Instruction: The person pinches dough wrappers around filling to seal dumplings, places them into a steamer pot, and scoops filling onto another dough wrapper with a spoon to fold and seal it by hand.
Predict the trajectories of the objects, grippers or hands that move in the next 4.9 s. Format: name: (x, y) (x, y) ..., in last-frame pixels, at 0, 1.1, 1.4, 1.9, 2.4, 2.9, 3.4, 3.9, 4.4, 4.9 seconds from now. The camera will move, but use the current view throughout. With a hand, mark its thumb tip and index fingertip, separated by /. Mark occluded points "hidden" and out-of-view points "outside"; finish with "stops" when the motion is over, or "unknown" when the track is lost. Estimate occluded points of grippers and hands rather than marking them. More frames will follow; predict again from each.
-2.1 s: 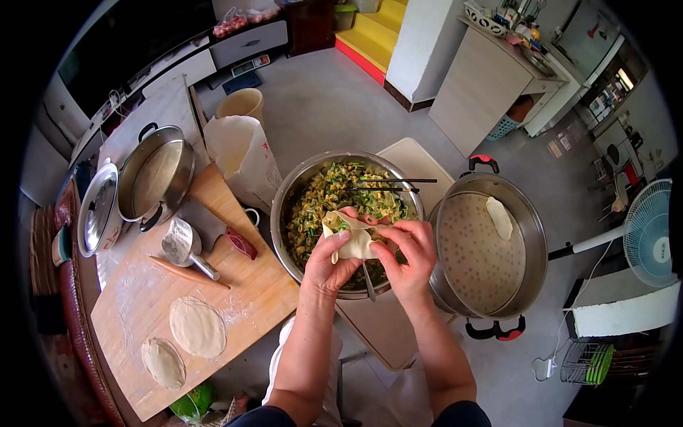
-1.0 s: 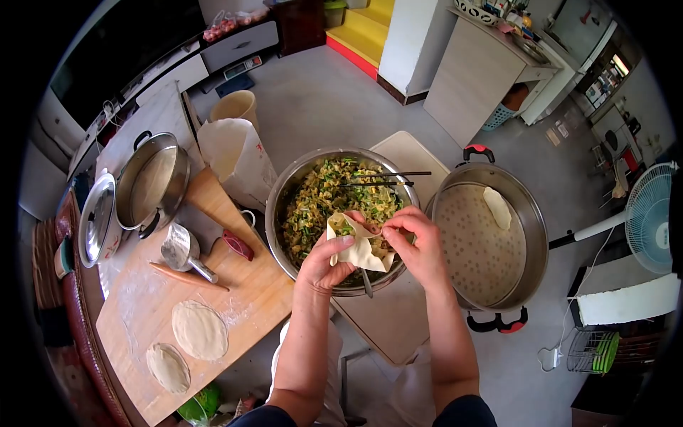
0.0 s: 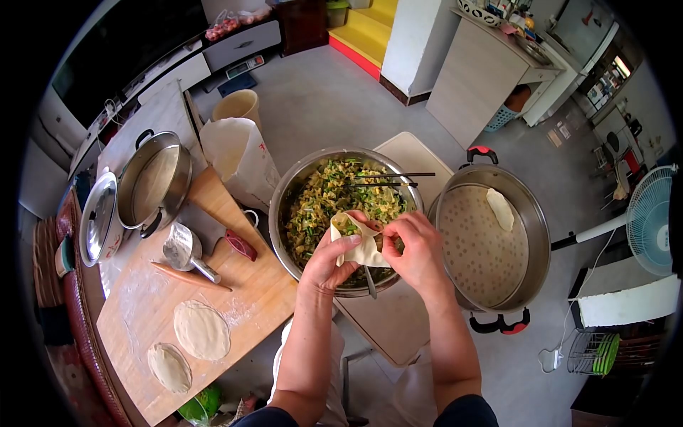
dough wrapper with vegetable filling (dumpling): (357, 241) (350, 237) (346, 235) (341, 234) (341, 234) (337, 233) (341, 231) stops
left hand: (358, 238)/(363, 216) (337, 231)/(345, 209) (331, 229)/(341, 208) (329, 228)/(337, 207) (326, 226)/(334, 206) (321, 224)/(331, 204) (329, 227)/(337, 205) (331, 226)/(339, 205) (336, 230)/(344, 206) (349, 243)/(346, 206)
right hand: (390, 237)/(392, 235) (391, 231)/(393, 226) (392, 229)/(388, 222) (380, 244)/(365, 232) (381, 238)/(371, 224) (359, 249)/(363, 235) (374, 235)/(379, 232) (373, 233)/(378, 228) stops

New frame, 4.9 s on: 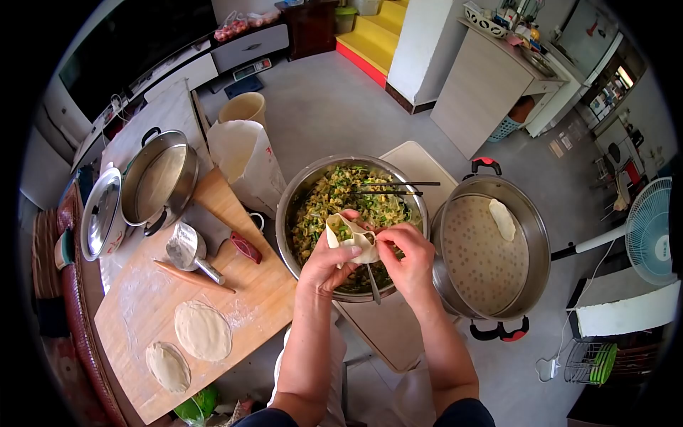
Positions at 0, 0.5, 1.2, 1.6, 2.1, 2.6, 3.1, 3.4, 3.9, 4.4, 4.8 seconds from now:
dough wrapper with vegetable filling (dumpling): (351, 238) (356, 241) (357, 241) (359, 243) (323, 238) (160, 312) (141, 323) (140, 308) (293, 244) (388, 232) (393, 234)
left hand: (357, 249)/(355, 213) (357, 245)/(356, 215) (356, 245)/(356, 216) (361, 248)/(361, 219) (325, 243)/(323, 212) (157, 319)/(154, 294) (137, 328)/(134, 305) (137, 314)/(134, 287) (288, 263)/(284, 221) (390, 234)/(389, 211) (364, 234)/(375, 197)
right hand: (382, 241)/(381, 235) (382, 249)/(382, 237) (387, 251)/(389, 237) (393, 257)/(391, 239) (367, 215)/(366, 194) (183, 246)/(178, 242) (190, 257)/(194, 256) (179, 266)/(166, 245) (291, 288)/(309, 192) (376, 260)/(392, 202) (392, 252)/(389, 209)

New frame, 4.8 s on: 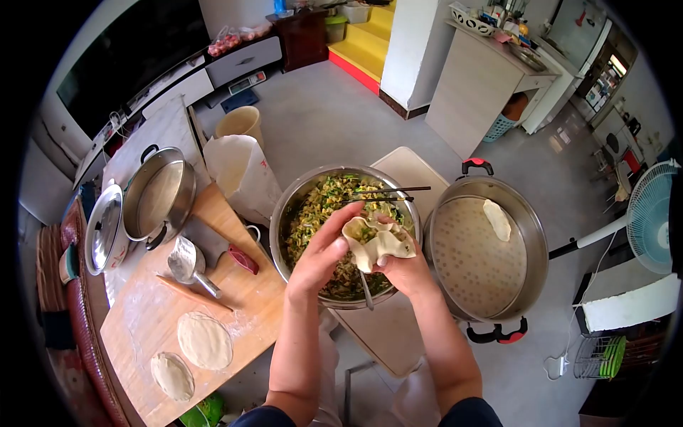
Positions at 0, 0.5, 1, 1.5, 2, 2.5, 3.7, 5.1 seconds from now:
dough wrapper with vegetable filling (dumpling): (378, 241) (391, 238) (392, 242) (391, 243) (391, 244) (393, 242) (397, 237) (394, 236)
left hand: (346, 242)/(359, 206) (357, 246)/(360, 239) (353, 243)/(376, 230) (356, 245)/(359, 219) (361, 240)/(362, 227) (365, 246)/(371, 239) (362, 234)/(362, 225) (363, 244)/(363, 223)
right hand: (378, 259)/(376, 216) (387, 258)/(394, 213) (388, 262)/(395, 218) (391, 262)/(396, 218) (390, 264)/(394, 219) (395, 260)/(396, 217) (395, 253)/(398, 213) (388, 253)/(396, 212)

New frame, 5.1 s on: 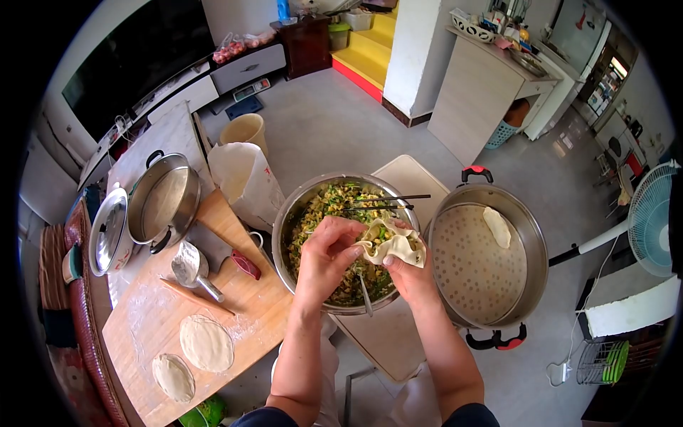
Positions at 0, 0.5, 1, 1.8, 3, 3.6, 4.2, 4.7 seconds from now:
left hand: (361, 251)/(362, 230) (359, 250)/(358, 228) (363, 246)/(359, 232) (376, 255)/(365, 231) (369, 249)/(373, 232) stops

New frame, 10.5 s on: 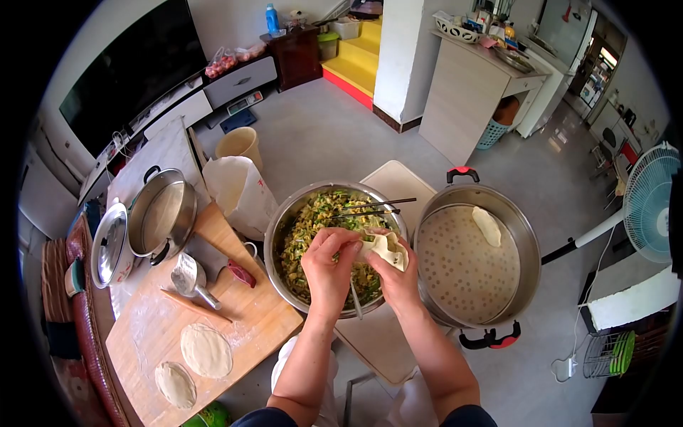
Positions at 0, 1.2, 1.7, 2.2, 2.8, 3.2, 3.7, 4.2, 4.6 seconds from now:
left hand: (355, 245)/(356, 236) (354, 248)/(357, 229) (358, 246)/(358, 240) (364, 252)/(364, 232) (360, 246)/(363, 239) (364, 248)/(369, 235) (359, 247)/(361, 241) stops

